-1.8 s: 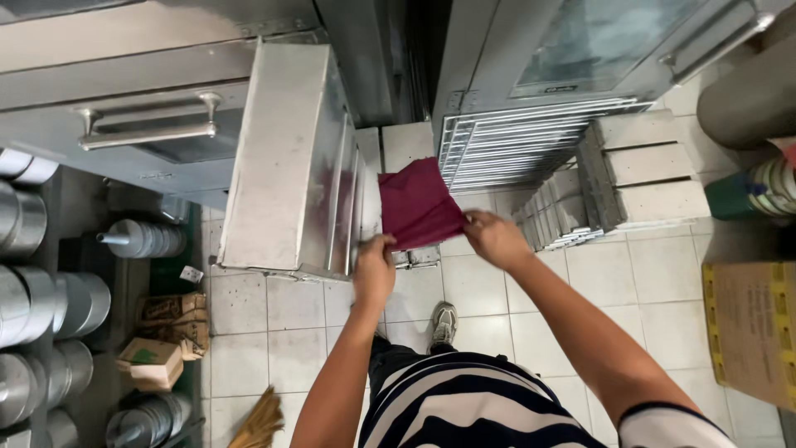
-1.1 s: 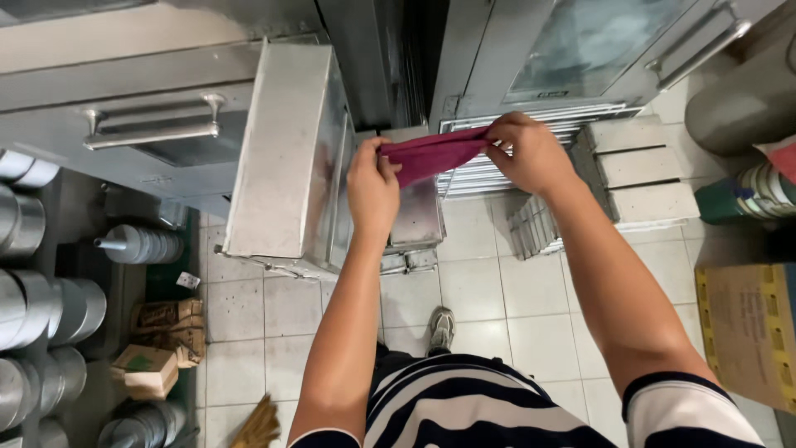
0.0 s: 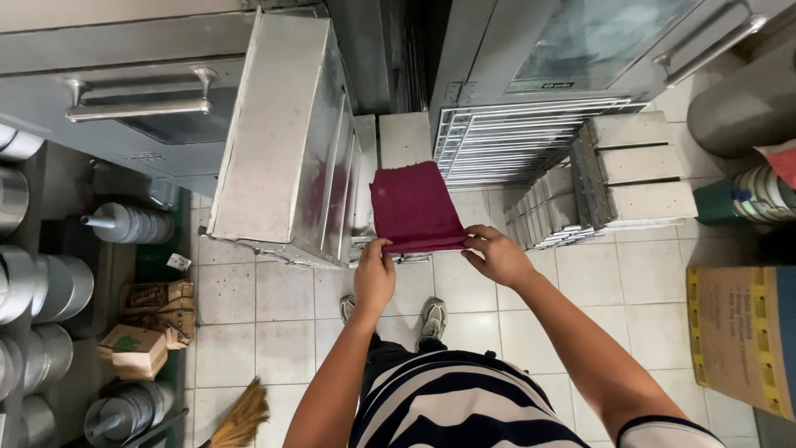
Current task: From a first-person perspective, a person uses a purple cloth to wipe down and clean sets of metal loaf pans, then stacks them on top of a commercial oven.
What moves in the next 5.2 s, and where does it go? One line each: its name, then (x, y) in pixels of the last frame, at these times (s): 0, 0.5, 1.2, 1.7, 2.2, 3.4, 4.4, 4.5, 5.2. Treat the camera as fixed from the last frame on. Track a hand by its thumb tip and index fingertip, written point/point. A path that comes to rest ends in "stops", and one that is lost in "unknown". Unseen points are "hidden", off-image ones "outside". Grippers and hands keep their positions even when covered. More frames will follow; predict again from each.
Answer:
purple cloth: (415, 209) (418, 185) (418, 191) (434, 181) (413, 140) (360, 179) (342, 174) (336, 221) (346, 196)
left hand: (387, 257)/(389, 245) (376, 188)/(368, 178) (410, 250)/(407, 221) (404, 226)/(413, 188) (298, 201)/(276, 167) (245, 170)/(237, 112) (236, 160)/(213, 104) stops
right hand: (467, 252)/(464, 247) (452, 165)/(463, 144) (440, 183)/(446, 187) (471, 181)/(450, 174) (415, 138)/(420, 126) (350, 198)/(357, 175) (344, 179)/(352, 160) (333, 232)/(342, 203) (338, 202)/(337, 181)

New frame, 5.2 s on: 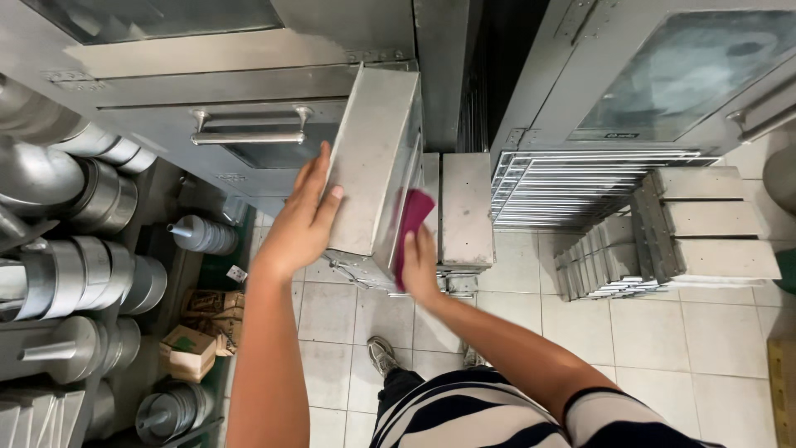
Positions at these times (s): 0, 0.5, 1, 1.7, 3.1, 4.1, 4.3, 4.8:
purple cloth: (412, 227) (416, 242) (454, 157) (351, 178) (426, 149) (375, 91) (390, 103) (397, 104)
left hand: (337, 190)/(326, 143) (342, 186)/(330, 138) (342, 194)/(318, 139) (305, 175)/(273, 133) (315, 171)/(305, 135) (333, 178)/(318, 135) stops
right hand: (405, 231)/(404, 213) (408, 257)/(416, 250) (466, 149)/(462, 141) (362, 222)/(358, 202) (419, 179)/(434, 162) (378, 117)/(380, 65) (409, 91)/(406, 65) (399, 90)/(411, 70)

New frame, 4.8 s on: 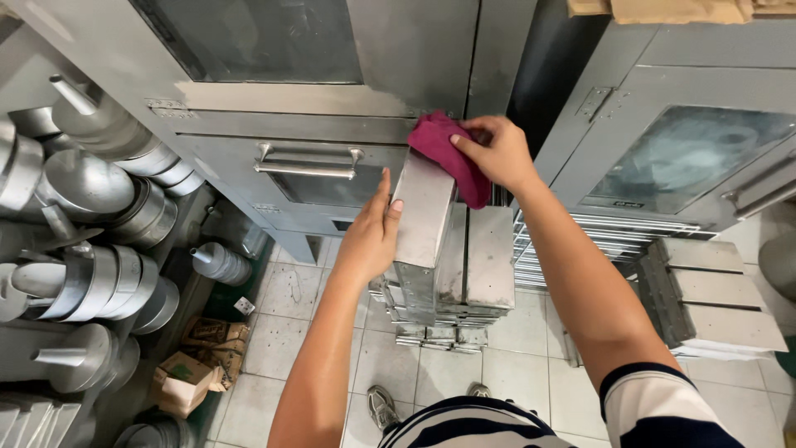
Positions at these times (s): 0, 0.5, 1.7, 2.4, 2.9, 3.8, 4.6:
purple cloth: (448, 152) (453, 151) (453, 144) (457, 188) (466, 161) (449, 205) (454, 186)
set of three joined metal loaf pans: (423, 212) (425, 213) (424, 211) (422, 205) (422, 205) (410, 198) (419, 197)
left hand: (398, 203)/(386, 168) (398, 201)/(387, 168) (397, 198)/(386, 166) (394, 195)/(383, 163) (395, 198)/(387, 165) (379, 194)/(377, 163) (379, 191)/(376, 160)
right hand: (452, 140)/(462, 127) (469, 144)/(472, 141) (472, 127)/(481, 119) (458, 199)/(464, 188) (464, 166)/(468, 164) (442, 212)/(449, 199) (451, 187)/(456, 187)

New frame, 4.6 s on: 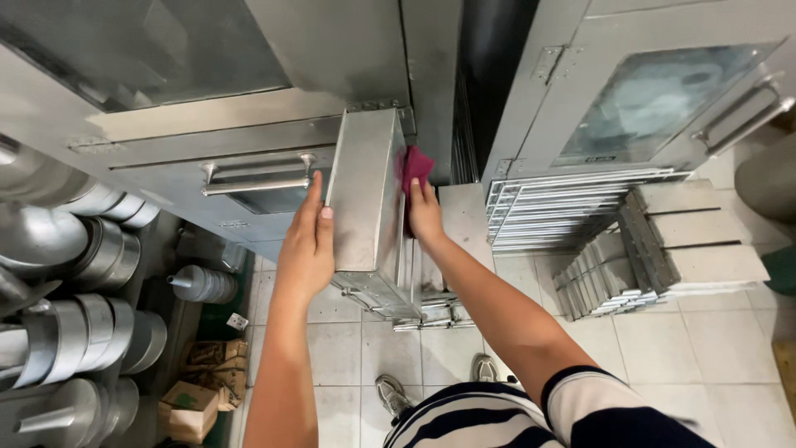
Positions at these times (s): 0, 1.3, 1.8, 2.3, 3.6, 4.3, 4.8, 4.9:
purple cloth: (415, 174) (531, 243) (484, 197) (484, 228) (529, 206) (488, 214) (504, 221) (508, 201)
set of three joined metal loaf pans: (371, 205) (435, 226) (406, 213) (392, 210) (400, 211) (410, 201) (402, 197) (411, 192)
left hand: (325, 208)/(317, 172) (381, 278)/(391, 178) (400, 251)/(384, 160) (394, 246)/(385, 161) (400, 247)/(386, 163) (408, 236)/(391, 155) (421, 216)/(380, 143) (428, 203)/(386, 140)
right hand: (412, 177)/(418, 174) (545, 221)/(530, 223) (487, 218)/(486, 191) (488, 215)/(491, 208) (521, 218)/(543, 200) (487, 216)/(489, 204) (507, 228)/(518, 213) (493, 218)/(514, 198)

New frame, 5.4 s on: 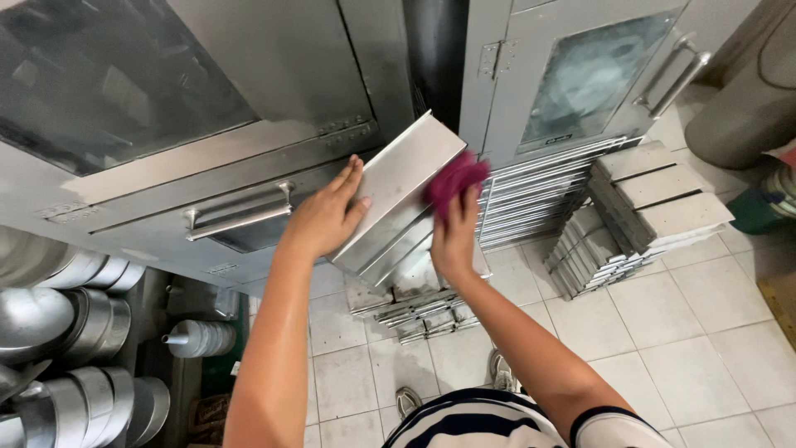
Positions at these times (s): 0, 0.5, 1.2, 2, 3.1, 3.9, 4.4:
purple cloth: (455, 182) (430, 194) (433, 209) (413, 240) (427, 130) (543, 168) (632, 186)
set of three joined metal loaf pans: (400, 199) (394, 193) (394, 191) (392, 186) (404, 192) (457, 229) (503, 234)
left hand: (366, 207)/(362, 165) (366, 196)/(356, 162) (367, 189)/(354, 157) (364, 180)/(345, 155) (385, 195)/(363, 152) (440, 306)/(400, 268) (496, 303)/(502, 277)
right hand: (435, 210)/(445, 185) (422, 222)/(417, 197) (432, 237)/(422, 217) (413, 237)/(422, 228) (426, 155)/(424, 140) (536, 201)/(553, 171) (620, 203)/(624, 199)

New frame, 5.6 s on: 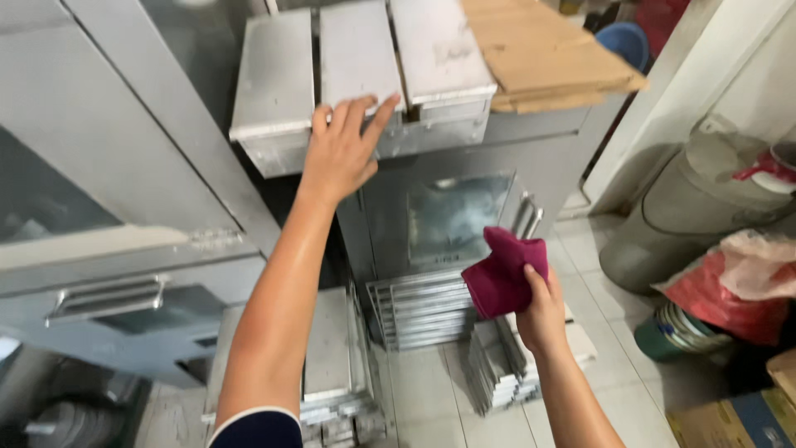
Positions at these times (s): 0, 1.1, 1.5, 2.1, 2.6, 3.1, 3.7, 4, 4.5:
purple cloth: (504, 273) (462, 109) (460, 113) (456, 117) (486, 244) outside (465, 370) (462, 398) (488, 418)
set of three joined metal loaf pans: (361, 77) (368, 65) (369, 68) (368, 62) (372, 61) hidden hidden hidden hidden
left hand: (367, 160)/(392, 100) (371, 125)/(392, 62) (345, 111)/(324, 53) (318, 106)/(264, 62) (340, 275)/(327, 254) (303, 398)/(300, 400) (318, 408)/(303, 408) (269, 410)/(264, 442) (219, 407)/(231, 421)
right hand: (530, 269)/(529, 257) (450, 86)/(457, 45) (448, 91)/(453, 54) (444, 92)/(455, 54) (483, 232)/(501, 214) outside (471, 349)/(470, 349) (470, 383)/(471, 379) (498, 402)/(496, 396)

